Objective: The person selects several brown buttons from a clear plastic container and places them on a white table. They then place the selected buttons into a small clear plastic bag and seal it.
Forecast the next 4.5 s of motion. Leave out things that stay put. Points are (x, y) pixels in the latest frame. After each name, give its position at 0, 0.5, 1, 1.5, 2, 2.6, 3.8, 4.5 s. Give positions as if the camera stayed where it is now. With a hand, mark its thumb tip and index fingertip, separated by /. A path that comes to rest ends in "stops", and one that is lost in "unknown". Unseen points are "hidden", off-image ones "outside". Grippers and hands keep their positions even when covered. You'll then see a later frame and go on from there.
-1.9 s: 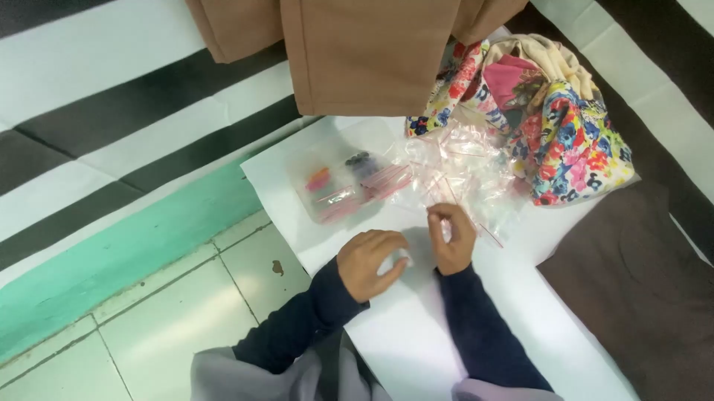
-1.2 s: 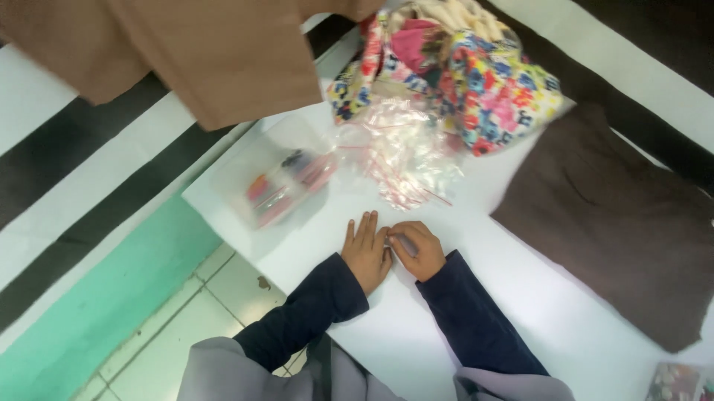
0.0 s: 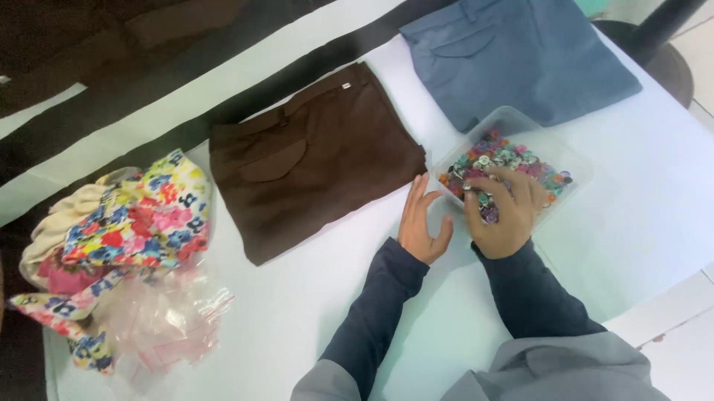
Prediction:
left hand: (449, 214)/(440, 192) (466, 187)/(471, 164) (471, 169)/(478, 158) (482, 165)/(475, 165) (480, 175)/(484, 154) (479, 182)/(476, 181) (478, 187)/(480, 183) (479, 183)/(480, 165)
right hand: (468, 188)/(469, 184) (510, 170)/(519, 142) (493, 184)/(503, 157) (504, 163)/(507, 161) (512, 166)/(506, 150) (496, 182)/(496, 174) (496, 187)/(492, 172) (500, 165)/(498, 163)

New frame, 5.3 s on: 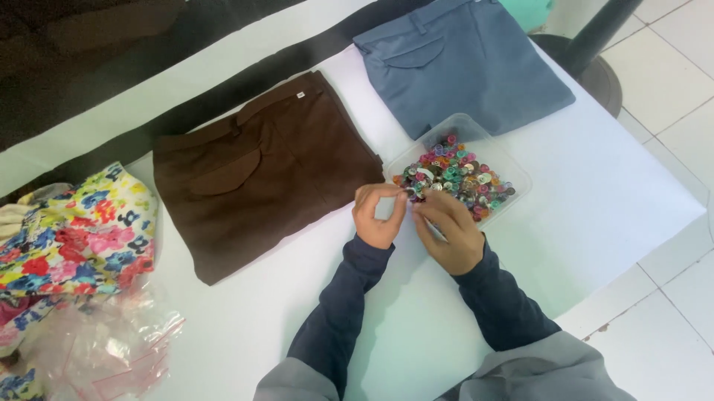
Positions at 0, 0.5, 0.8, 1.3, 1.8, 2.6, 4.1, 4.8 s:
round brown button: (408, 194) (359, 237) (357, 234) (354, 232) (355, 236) stops
left hand: (400, 190)/(401, 193) (355, 236)/(354, 242) (350, 234)/(348, 237) (350, 234)/(348, 232) (354, 235)/(347, 231) (441, 196)/(435, 189) (426, 183)/(427, 177) (438, 182)/(436, 174)
right hand: (415, 210)/(415, 207) (364, 245)/(354, 232) (362, 238)/(354, 229) (362, 236)/(355, 230) (362, 238)/(355, 224) (435, 181)/(426, 158) (452, 171)/(446, 167) (447, 162)/(454, 192)

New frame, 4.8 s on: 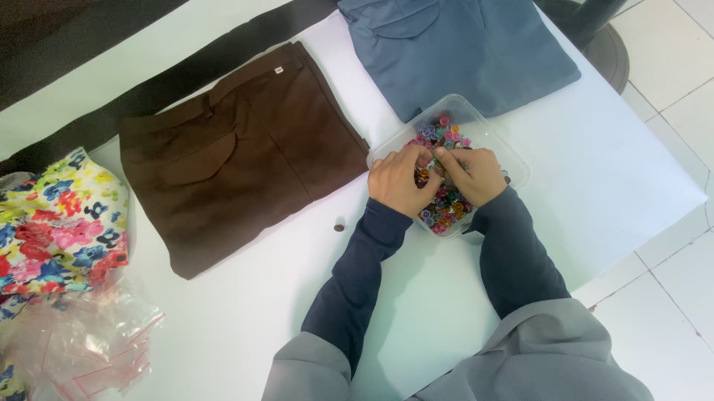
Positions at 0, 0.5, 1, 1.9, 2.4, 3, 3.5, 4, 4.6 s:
round brown button: (339, 227) (339, 227) (334, 229) (324, 232) stops
round brown button: (435, 154) (439, 156) (368, 229) (347, 223) (345, 223) (345, 221) (339, 221) stops
left hand: (431, 169)/(428, 161) (435, 166)/(431, 161) (364, 234)/(368, 227) (326, 237)/(323, 230) (328, 238)/(320, 222) (327, 237)/(322, 228) (329, 241)/(320, 226) (377, 228)/(377, 217) (407, 171)/(413, 179)
right hand: (440, 147)/(447, 179) (443, 147)/(442, 146) (367, 237)/(363, 234) (344, 229)/(341, 218) (344, 230)/(337, 222) (343, 227)/(338, 218) (344, 230)/(338, 216) (430, 192)/(409, 193) (431, 176)/(424, 151)

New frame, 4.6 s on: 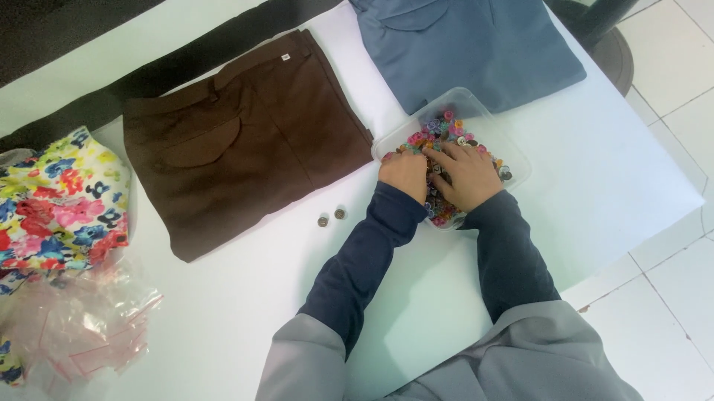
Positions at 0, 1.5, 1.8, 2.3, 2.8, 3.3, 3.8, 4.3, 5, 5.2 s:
round brown button: (322, 222) (322, 222) (322, 222) (322, 222) (322, 222) (322, 222) (306, 236) stops
round brown button: hidden hidden (442, 170) (441, 159) (441, 154) (396, 194) (343, 212) stops
left hand: (409, 167)/(414, 175) (429, 182)/(421, 167) (433, 173)/(431, 146) (434, 164)/(435, 158) (436, 162)/(435, 155) (386, 198)/(387, 195) (301, 239)/(301, 237) (300, 232)/(301, 230) (296, 240)/(294, 235) (323, 247)/(323, 241)
right hand: (432, 173)/(427, 148) (445, 172)/(439, 157) (449, 159)/(446, 145) (451, 156)/(446, 159) (450, 155)/(440, 152) (397, 201)/(396, 198) (338, 232)/(332, 213) (336, 225)/(331, 208) (351, 236)/(348, 230) (379, 276)/(377, 272)

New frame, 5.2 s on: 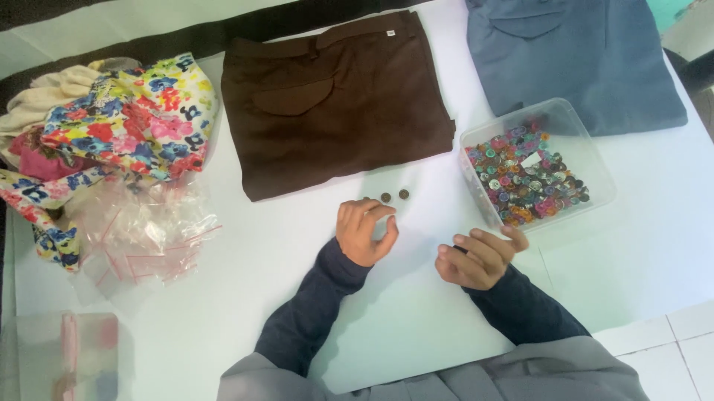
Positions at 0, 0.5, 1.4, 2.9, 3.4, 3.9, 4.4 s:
round brown button: (367, 199) (367, 199) (367, 199) (367, 199) (367, 199) (354, 207) (352, 208)
round brown button: hidden hidden (531, 164) (522, 169) (400, 229) (407, 196) (407, 195)
left hand: (391, 215)/(395, 209) (512, 214)/(500, 204) (518, 168)/(520, 159) (519, 171)/(522, 167) (396, 228)/(398, 224) (352, 206)/(355, 204) (348, 206)/(349, 200)
right hand: (442, 255)/(440, 251) (525, 194)/(517, 181) (533, 166)/(534, 149) (528, 173)/(527, 168) (406, 230)/(407, 225) (399, 205)/(400, 191) (406, 203)/(405, 188)

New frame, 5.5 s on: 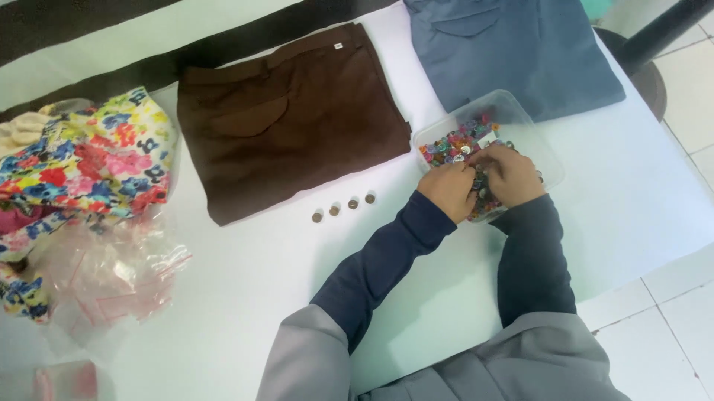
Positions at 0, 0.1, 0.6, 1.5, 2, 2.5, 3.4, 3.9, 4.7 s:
round brown button: hidden hidden hidden (484, 155) (483, 154) (484, 155) (303, 234) (301, 222) (300, 223)
left hand: (473, 192)/(468, 181) (471, 196)/(464, 185) (458, 175)/(454, 179) (477, 160)/(482, 149) (483, 156)/(473, 156) (484, 154)/(485, 144) (298, 235)/(302, 231) (299, 223)/(301, 216) (308, 231)/(296, 214)
right hand: (492, 164)/(474, 157) (489, 167)/(470, 160) (471, 179)/(468, 160) (497, 161)/(489, 154) (486, 162)/(485, 148) (485, 161)/(492, 151) (368, 229)/(364, 211) (371, 210)/(371, 192) (374, 206)/(374, 187)

